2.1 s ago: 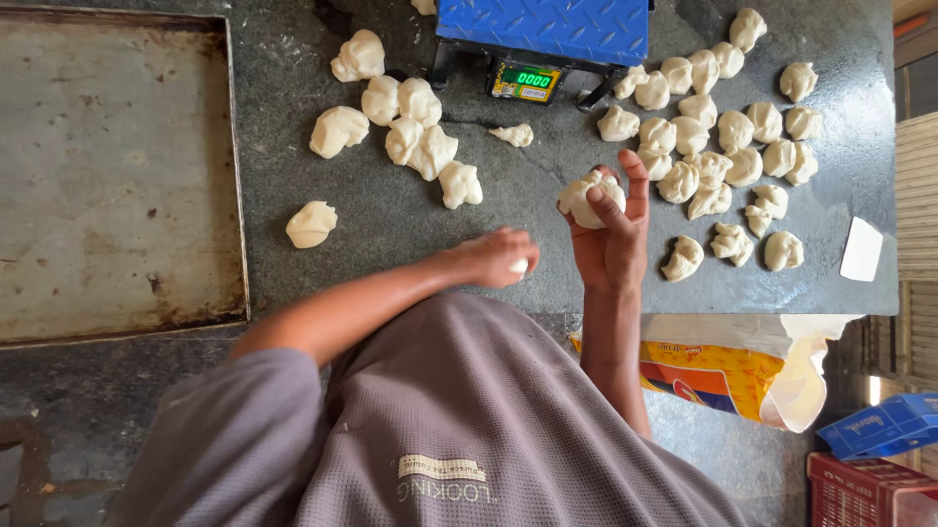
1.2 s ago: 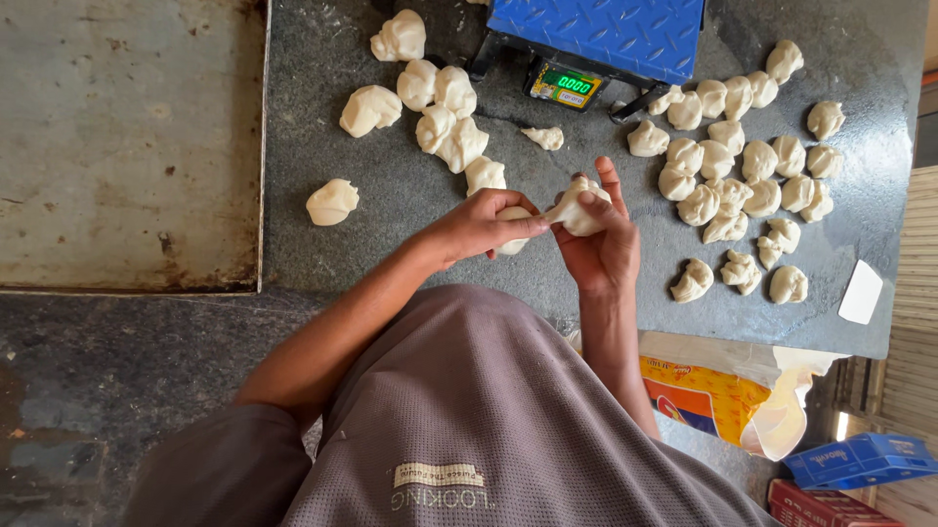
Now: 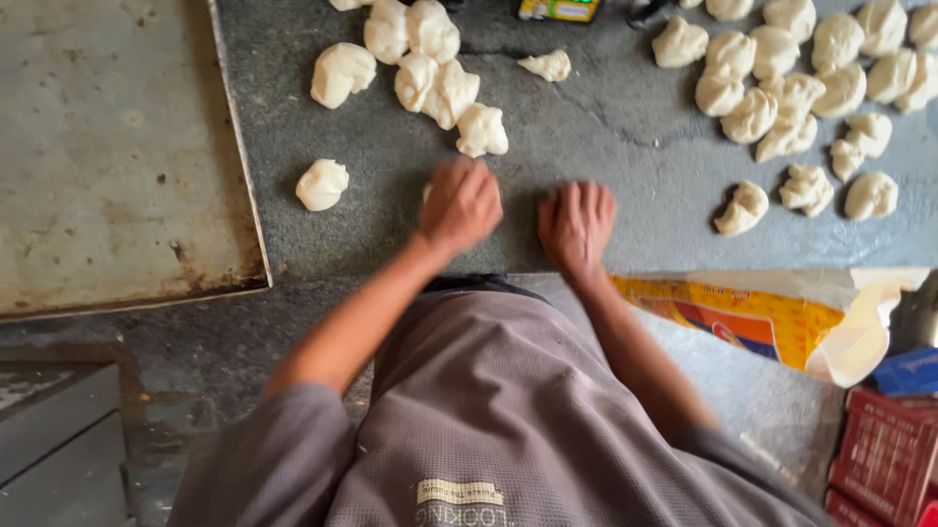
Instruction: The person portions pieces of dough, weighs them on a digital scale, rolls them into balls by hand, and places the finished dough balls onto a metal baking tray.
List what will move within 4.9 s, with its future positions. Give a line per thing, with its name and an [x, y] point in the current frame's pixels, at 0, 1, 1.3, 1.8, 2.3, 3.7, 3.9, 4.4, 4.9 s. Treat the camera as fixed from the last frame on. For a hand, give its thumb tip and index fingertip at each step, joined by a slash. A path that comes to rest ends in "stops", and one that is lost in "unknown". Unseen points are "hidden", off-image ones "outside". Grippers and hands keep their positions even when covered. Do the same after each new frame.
smooth dough ball: [431, 195] [483, 199] [555, 41] outside stops
small dough scrap: [547, 66] [547, 66] [547, 66] [547, 66] [575, 79] [524, 196] [515, 201] [507, 255] [550, 150]
left hand: [491, 181]/[480, 180] [491, 205]/[489, 173] [539, 65]/outside outside [451, 102]/[446, 87] [524, 188]/[518, 163] [513, 193]/[510, 172] [492, 173]/[479, 158] [480, 154]/[448, 113]
right hand: [559, 187]/[568, 186] [597, 152]/[622, 137] [615, 160]/[622, 152] [598, 135]/[598, 114] [579, 91]/[561, 75] [525, 207]/[523, 205] [512, 230]/[514, 220] [519, 265]/[516, 252] [573, 198]/[562, 137]

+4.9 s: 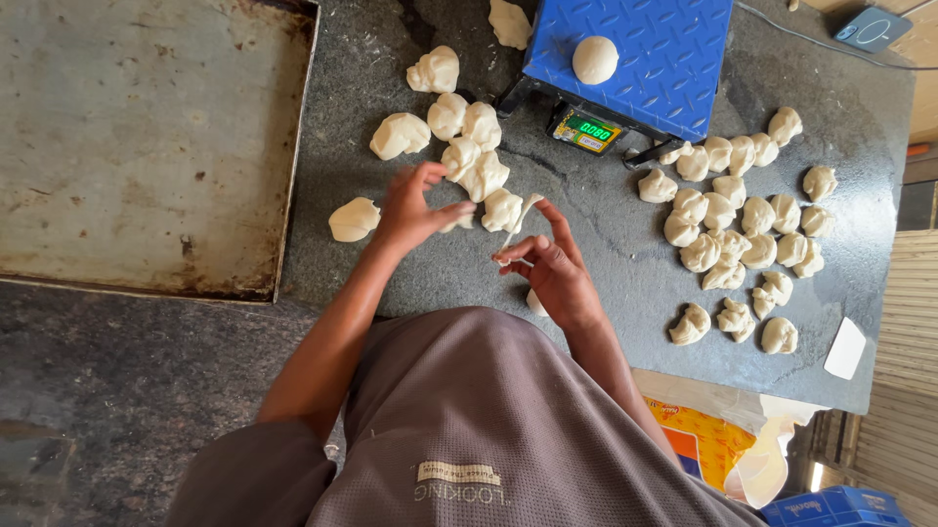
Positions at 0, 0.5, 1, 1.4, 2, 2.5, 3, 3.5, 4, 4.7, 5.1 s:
smooth dough ball: [595, 60] [595, 60] [595, 60] [595, 60] [595, 60] [595, 60] [593, 74] [643, 245] hidden hidden hidden
smooth dough ball: [535, 302] [535, 302] [535, 302] [535, 302] [535, 302] [535, 302] [560, 306] [513, 282] hidden hidden hidden
small dough scrap: [523, 215] [549, 227] [572, 214] [574, 159] [550, 215] [531, 178] stops
left hand: [466, 209]/[446, 173] [464, 186]/[454, 155] [427, 198]/[421, 164] [544, 199]/[536, 138] [393, 135]/[383, 129] [425, 171]/[417, 162] [583, 309]/[598, 269] [516, 288]/[523, 271] [506, 210]/[490, 199] [508, 235]/[504, 230] [497, 256]/[493, 255]
right hand: [544, 242]/[536, 204] [582, 232]/[561, 221] [605, 228]/[590, 208] [545, 230]/[585, 165] [561, 263]/[620, 144] [581, 161]/[590, 178] [574, 82]/[590, 63] [684, 231]/[661, 230] [598, 254]/[601, 255] [572, 260]/[578, 260] [546, 270]/[552, 271]

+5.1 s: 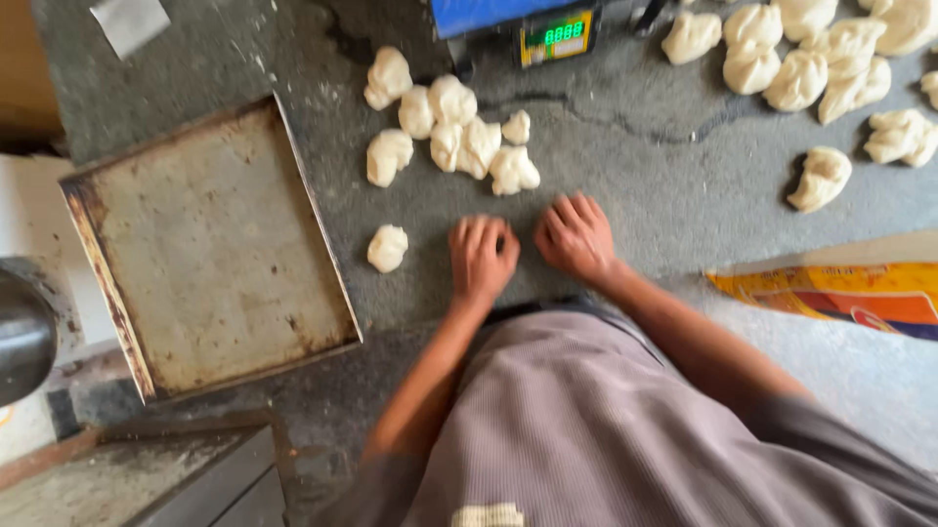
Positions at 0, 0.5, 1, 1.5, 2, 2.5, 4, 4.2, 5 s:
smooth dough ball: hidden [563, 221] [494, 212] [198, 39] [252, 88] stops
smooth dough ball: hidden [484, 236] [387, 222] [316, 305] [312, 270] stops
rough dough lump: [387, 247] [387, 247] [387, 247] [387, 247] [387, 247] [384, 217] [563, 128] stops
pale dough piece: outside outside outside outside outside outside hidden outside [392, 156]
left hand: [495, 223]/[488, 225] [495, 223]/[472, 205] [380, 258]/[325, 225] [278, 327]/[222, 295] [165, 202]/[152, 188] [345, 241]/[325, 219] outside outside [354, 106]/[357, 107]
right hand: [555, 213]/[561, 213] [542, 227]/[550, 193] [462, 244]/[438, 214] [82, 137]/[42, 88] [356, 215]/[338, 178] [371, 193]/[363, 164] [724, 76]/[750, 36] [718, 75]/[744, 30] [676, 78]/[704, 38]

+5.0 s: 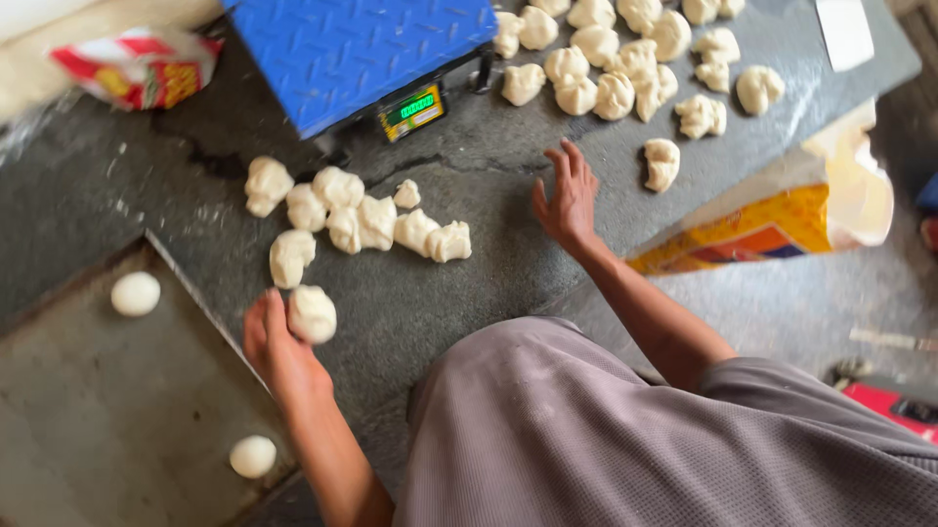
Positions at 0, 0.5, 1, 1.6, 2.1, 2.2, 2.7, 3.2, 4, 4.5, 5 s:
rough dough lump: [448, 242] [448, 242] [448, 242] [451, 265] [480, 194] stops
pale dough piece: [311, 313] [352, 310] [350, 312] [344, 313] [346, 308] [348, 302] [344, 343] [340, 382] [361, 318] [374, 279] [376, 310]
pale dough piece: [416, 231] [416, 231] [416, 231] [416, 231] [416, 231] [416, 231] [417, 232] [595, 251] hidden hidden [498, 256]
left hand: [267, 293]/[269, 290] [343, 295]/[329, 292] [337, 311]/[328, 319] [329, 311]/[313, 315] [335, 308]/[309, 306] [338, 311]/[308, 307] [368, 314]/[347, 306] [351, 373]/[334, 378] [377, 284]/[361, 284] [397, 277]/[385, 275] [392, 289]/[378, 289]
right hand: [539, 184]/[549, 152] [524, 78]/[525, 56] [410, 207]/[406, 188] [440, 290]/[440, 266] [507, 173]/[518, 141] [508, 179]/[520, 155] [408, 253]/[400, 216] [568, 261]/[572, 244] [500, 214]/[503, 202] [479, 233]/[484, 227] [475, 252]/[482, 245]

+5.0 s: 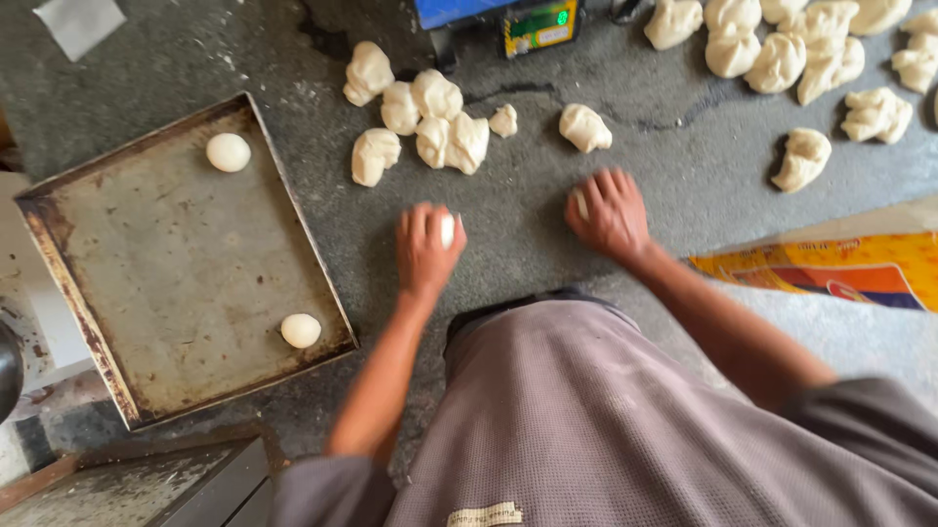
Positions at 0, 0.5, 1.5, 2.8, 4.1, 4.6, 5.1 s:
small dough scrap: [503, 120] [508, 133] [514, 220] hidden hidden hidden hidden
pale dough piece: [446, 230] [476, 247] [494, 241] [400, 246] hidden [470, 255] [492, 229]
pale dough piece: [582, 205] [568, 218] hidden [559, 235] hidden [529, 245] [542, 227]
left hand: [465, 212]/[451, 210] [490, 252]/[478, 227] [505, 236]/[498, 210] [414, 238]/[399, 233] [458, 218]/[451, 220] [478, 217]/[441, 189] [508, 225]/[495, 202]
right hand: [558, 194]/[568, 188] [516, 144]/[511, 117] [518, 240]/[509, 207] [556, 238]/[551, 214] [530, 227]/[531, 214] [510, 252]/[512, 225] [531, 225]/[518, 202]

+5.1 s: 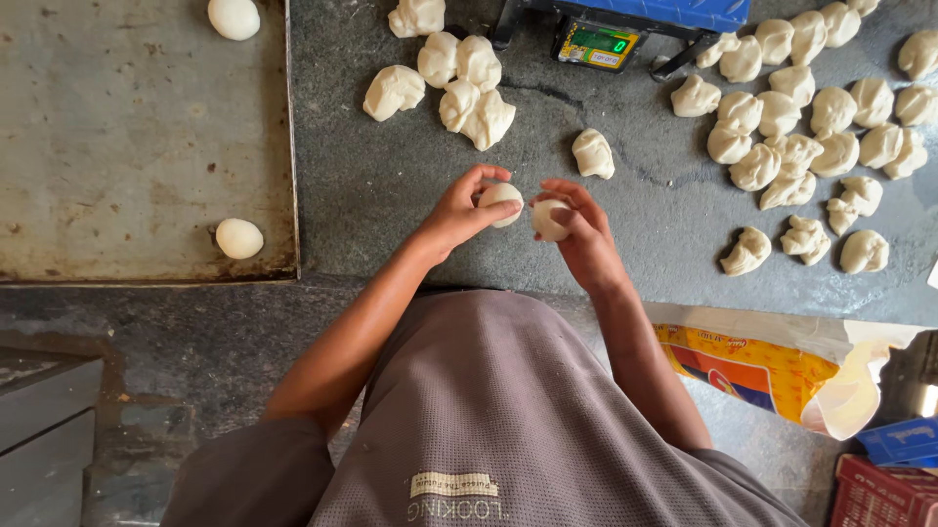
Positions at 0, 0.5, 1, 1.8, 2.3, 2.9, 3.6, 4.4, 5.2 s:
pale dough piece: [500, 203] [509, 198] [504, 199] [443, 177] [409, 164] [459, 184] [517, 207] [502, 205] [369, 215]
pale dough piece: [551, 220] [546, 209] [554, 221] hidden hidden hidden [555, 213] [546, 212] [649, 237]
left hand: [515, 206]/[507, 179] [535, 201]/[525, 189] [527, 194]/[521, 184] [422, 144]/[410, 140] [438, 164]/[430, 168] [484, 190]/[474, 187] [528, 210]/[527, 193] [523, 201]/[520, 197] [393, 218]/[366, 198]
right hand: [546, 213]/[537, 186] [528, 206]/[532, 187] [541, 207]/[539, 199] [596, 209]/[608, 206] [567, 205]/[573, 210] [534, 229]/[548, 224] [541, 216]/[541, 193] [528, 202]/[534, 192] [618, 219]/[653, 207]

